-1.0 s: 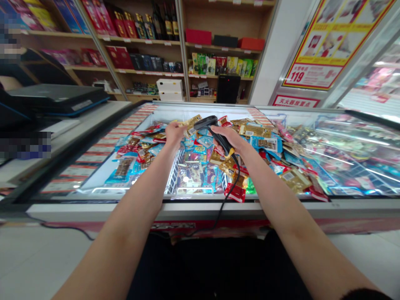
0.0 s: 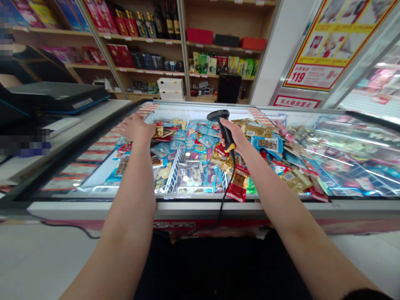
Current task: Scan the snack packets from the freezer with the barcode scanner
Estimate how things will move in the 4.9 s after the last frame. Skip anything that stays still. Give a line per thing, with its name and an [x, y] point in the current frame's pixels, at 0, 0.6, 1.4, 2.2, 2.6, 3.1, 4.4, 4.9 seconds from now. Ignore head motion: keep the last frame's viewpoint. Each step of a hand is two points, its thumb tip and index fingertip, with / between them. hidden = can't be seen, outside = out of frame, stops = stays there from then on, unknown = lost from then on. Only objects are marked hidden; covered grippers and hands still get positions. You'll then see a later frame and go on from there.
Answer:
blue snack packet: hidden hidden [202, 145] [194, 121] stops
left hand: [154, 126]/[142, 119] [206, 135]/[203, 134] [203, 144]/[202, 144] [192, 129]/[187, 128] stops
right hand: [218, 116]/[221, 127] [222, 113]/[224, 125] [221, 114]/[224, 125] [216, 120]/[218, 130] stops

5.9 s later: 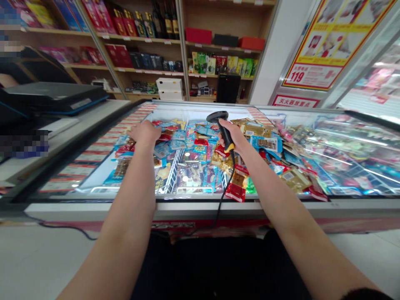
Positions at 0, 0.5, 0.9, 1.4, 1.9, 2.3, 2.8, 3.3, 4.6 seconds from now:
black barcode scanner: [223, 125] [226, 124] [226, 124] [225, 125] [218, 129] [216, 131] [215, 131] [215, 130] [219, 128]
blue snack packet: [165, 128] [151, 131] [151, 131] [151, 131] [151, 131] [151, 131] [151, 131] [151, 131] hidden
blue snack packet: hidden [206, 130] [205, 131] [192, 131] [188, 128] [187, 127] [186, 127] [185, 127] [163, 124]
left hand: [165, 129]/[158, 126] [202, 135]/[201, 129] [201, 134]/[202, 135] [189, 130]/[185, 125] [187, 127]/[181, 122] [187, 127]/[180, 122] [188, 125]/[180, 122] [186, 124]/[178, 121] [158, 118]/[152, 110]
right hand: [218, 117]/[220, 127] [222, 115]/[223, 125] [222, 115]/[223, 126] [220, 117]/[222, 127] [212, 123]/[215, 132] [209, 125]/[212, 135] [208, 126]/[212, 136] [208, 125]/[212, 136] [214, 121]/[216, 131]

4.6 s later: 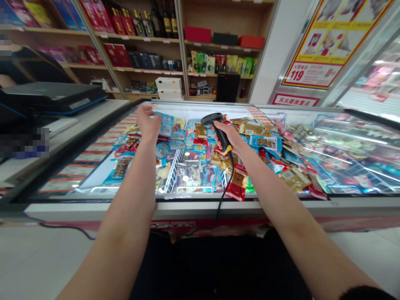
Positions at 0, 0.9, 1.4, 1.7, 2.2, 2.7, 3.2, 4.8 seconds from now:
blue snack packet: [162, 124] [155, 134] stops
gold snack packet: [201, 132] [201, 132] [202, 131] [205, 129] [198, 129] [192, 125] [192, 124] hidden
left hand: [157, 118]/[151, 109] [194, 130]/[194, 129] [206, 136]/[202, 132] [202, 135]/[200, 129] [191, 131]/[191, 127] [184, 126]/[183, 124] [184, 126]/[182, 124] [147, 126]/[141, 122]

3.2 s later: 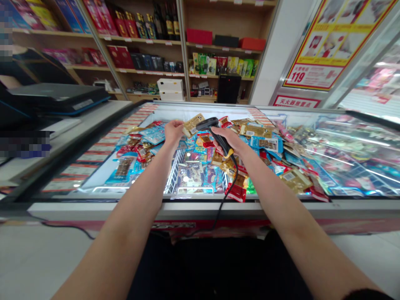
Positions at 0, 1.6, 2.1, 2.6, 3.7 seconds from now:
black barcode scanner: [216, 131] [220, 129] [222, 127] [225, 126] [222, 127]
gold snack packet: [193, 125] hidden [151, 128] stops
red snack packet: [209, 145] [209, 145] [209, 145] [208, 145] [200, 130]
left hand: [185, 127]/[184, 124] [149, 127]/[143, 122] [184, 124]/[182, 125] [211, 145]/[201, 134] [199, 136]/[196, 133]
right hand: [209, 126]/[213, 136] [214, 122]/[216, 131] [216, 120]/[219, 129] [220, 120]/[222, 128] [217, 119]/[219, 129]

